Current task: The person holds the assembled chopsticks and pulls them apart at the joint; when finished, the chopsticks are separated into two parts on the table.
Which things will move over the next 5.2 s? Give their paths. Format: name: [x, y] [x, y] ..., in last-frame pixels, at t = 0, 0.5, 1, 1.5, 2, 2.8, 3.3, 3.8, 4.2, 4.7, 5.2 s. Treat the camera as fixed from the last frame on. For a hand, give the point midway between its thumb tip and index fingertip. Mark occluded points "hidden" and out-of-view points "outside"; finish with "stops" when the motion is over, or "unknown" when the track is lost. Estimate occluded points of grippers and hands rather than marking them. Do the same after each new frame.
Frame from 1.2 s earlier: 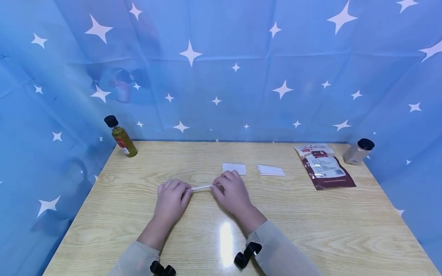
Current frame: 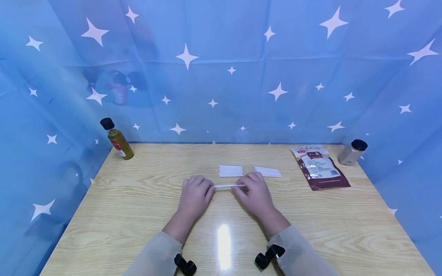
white chopstick handle half: [217, 186] [229, 185] [241, 184] [238, 184] [238, 185] [237, 186] [233, 182] [232, 179] stops
white chopstick tip half: [237, 186] [249, 185] [262, 184] [259, 185] [259, 185] [259, 186] [262, 183] [267, 179] stops
left hand: [220, 187] [233, 186] [245, 185] [244, 185] [244, 186] [242, 186] [239, 183] [239, 179] stops
right hand: [240, 187] [253, 186] [264, 186] [261, 186] [262, 187] [262, 187] [266, 183] [271, 178] stops

